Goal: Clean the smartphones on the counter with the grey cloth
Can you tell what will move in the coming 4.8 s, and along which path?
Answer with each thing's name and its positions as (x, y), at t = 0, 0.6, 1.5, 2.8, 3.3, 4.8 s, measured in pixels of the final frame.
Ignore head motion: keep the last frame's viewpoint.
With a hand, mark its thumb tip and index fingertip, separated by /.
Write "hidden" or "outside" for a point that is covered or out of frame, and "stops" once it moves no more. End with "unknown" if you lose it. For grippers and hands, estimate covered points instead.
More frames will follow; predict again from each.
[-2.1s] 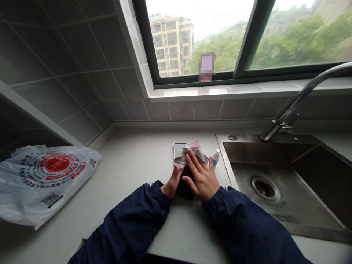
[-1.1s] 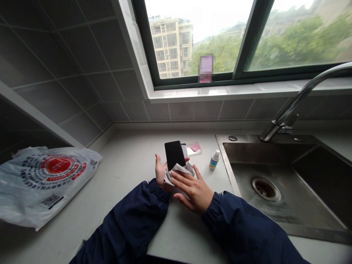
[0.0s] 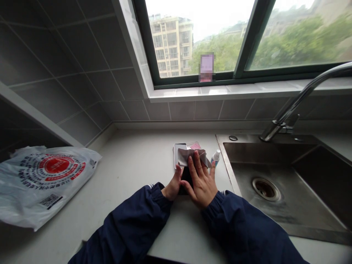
grey cleaning cloth: (193, 157) (180, 163) (183, 164) (195, 156) (195, 156) (193, 158)
large white-backed smartphone: (188, 174) (180, 165) (187, 168) (189, 177) (189, 176) (189, 172)
left hand: (181, 162)/(197, 159) (166, 156)/(186, 154) (172, 156)/(193, 157) (186, 161)/(196, 157) (186, 161)/(194, 158) (183, 159)/(193, 159)
right hand: (182, 179)/(190, 157) (180, 182)/(179, 163) (182, 182)/(178, 166) (184, 178)/(183, 160) (184, 178)/(182, 161) (183, 181)/(180, 164)

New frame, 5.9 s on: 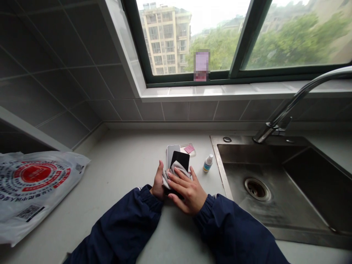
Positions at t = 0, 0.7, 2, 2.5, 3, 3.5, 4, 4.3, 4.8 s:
grey cleaning cloth: (175, 174) (174, 173) (172, 170) (185, 157) (184, 159) (182, 162) (179, 166) (174, 177) (175, 171)
large white-backed smartphone: (178, 172) (173, 166) (177, 170) (179, 179) (179, 180) (180, 183) (176, 171) (173, 167) (174, 168)
left hand: (164, 160)/(184, 164) (155, 161)/(182, 161) (159, 163)/(185, 163) (168, 169)/(186, 164) (170, 170)/(187, 166) (172, 174)/(188, 169) (164, 164)/(180, 161) (157, 159)/(182, 164) (161, 160)/(180, 161)
right hand: (172, 193)/(167, 181) (175, 189)/(169, 177) (169, 192)/(169, 172) (179, 178)/(187, 159) (184, 176)/(189, 158) (183, 179)/(183, 160) (174, 188)/(172, 169) (169, 199)/(163, 189) (172, 191)/(167, 175)

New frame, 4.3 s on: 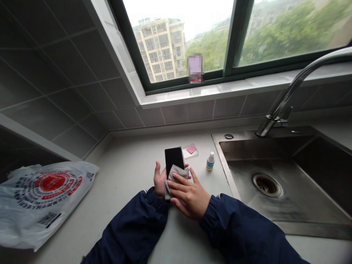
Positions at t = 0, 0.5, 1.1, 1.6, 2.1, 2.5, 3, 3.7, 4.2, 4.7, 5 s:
grey cleaning cloth: (177, 177) (178, 171) (178, 168) (177, 169) (177, 169) (175, 170) (176, 170) (177, 176) stops
left hand: (159, 161)/(183, 163) (163, 161)/(182, 161) (165, 161)/(180, 157) (165, 162)/(180, 158) (164, 163)/(178, 160) (163, 164)/(175, 159) (163, 164)/(175, 159) (159, 162)/(178, 159) stops
right hand: (173, 198)/(167, 189) (177, 191)/(170, 176) (178, 189)/(173, 171) (178, 189)/(173, 171) (178, 190)/(172, 172) (178, 190)/(172, 173) (179, 190)/(172, 174) (176, 197)/(167, 186) (177, 196)/(168, 185) stops

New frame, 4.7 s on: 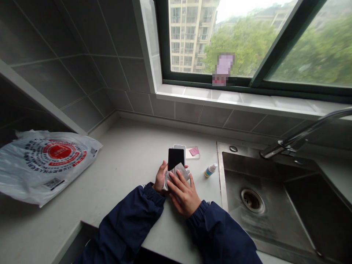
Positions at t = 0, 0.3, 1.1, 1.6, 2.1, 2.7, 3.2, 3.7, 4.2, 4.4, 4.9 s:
grey cleaning cloth: (177, 174) (177, 174) (172, 175) (174, 178) (180, 174) (175, 176) (181, 172) (176, 191) (174, 200) (182, 187) (167, 179)
large white-backed smartphone: (176, 166) (176, 167) (171, 165) (172, 165) (181, 173) (174, 168) (176, 164) (176, 165) (167, 164) stops
left hand: (166, 161)/(181, 158) (166, 160)/(181, 159) (156, 159)/(174, 155) (158, 158)/(178, 156) (168, 167)/(184, 166) (161, 159)/(179, 159) (167, 161)/(176, 157) (163, 159)/(179, 157) (152, 157)/(174, 155) (148, 157)/(170, 153) (154, 157)/(174, 156)
right hand: (174, 194)/(167, 182) (174, 194)/(167, 182) (174, 193)/(171, 178) (174, 196)/(165, 184) (173, 191)/(175, 173) (173, 191)/(172, 176) (184, 186)/(183, 174) (185, 179)/(184, 172) (179, 184)/(177, 183) (186, 178)/(185, 178) (167, 202)/(166, 181)

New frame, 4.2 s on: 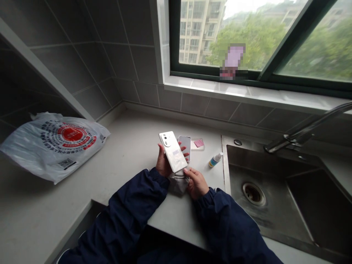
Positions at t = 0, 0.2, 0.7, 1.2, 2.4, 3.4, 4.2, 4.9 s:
grey cleaning cloth: (179, 183) (188, 172) (173, 164) (175, 163) (186, 155) (186, 156) (185, 157) (178, 169)
large white-backed smartphone: (173, 151) (170, 150) (172, 150) (176, 153) (184, 167) hidden (182, 164) (181, 159)
left hand: (159, 144)/(180, 143) (156, 143)/(176, 141) (161, 143)/(180, 144) (166, 145)/(184, 147) (181, 158)/(190, 152) unknown
right hand: (185, 169)/(182, 169) (191, 164)/(190, 165) (173, 185)/(173, 166) (171, 184)/(173, 165) (180, 174)/(184, 156) (176, 174)/(181, 155) (179, 172)/(180, 157) (178, 186)/(171, 174)

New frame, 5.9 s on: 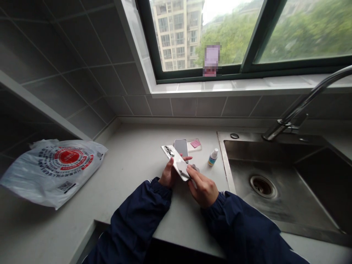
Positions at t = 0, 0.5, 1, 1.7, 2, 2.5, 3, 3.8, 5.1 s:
grey cleaning cloth: (188, 169) (187, 176) (187, 164) (190, 168) (189, 170) (185, 175) (182, 172) (184, 161) (183, 163)
large white-backed smartphone: (177, 162) (189, 155) (194, 150) stops
small pink-edged smartphone: (181, 149) (181, 149) (181, 149) (181, 153) (180, 153) (176, 155) (174, 151) (178, 152) (178, 154)
left hand: (172, 157)/(183, 155) (179, 158)/(177, 147) (170, 154)/(168, 150) (179, 154)/(174, 152) (182, 153)/(175, 155) (175, 152)/(171, 155) (169, 149)/(177, 146) (172, 146)/(185, 149) (171, 149)/(185, 151)
right hand: (191, 178)/(185, 168) (191, 167)/(188, 168) (192, 157)/(193, 160) (196, 159)/(192, 160) (193, 160)/(189, 163) (184, 163)/(185, 166) (184, 166)/(183, 169) (175, 180)/(175, 161) (173, 182)/(176, 162)

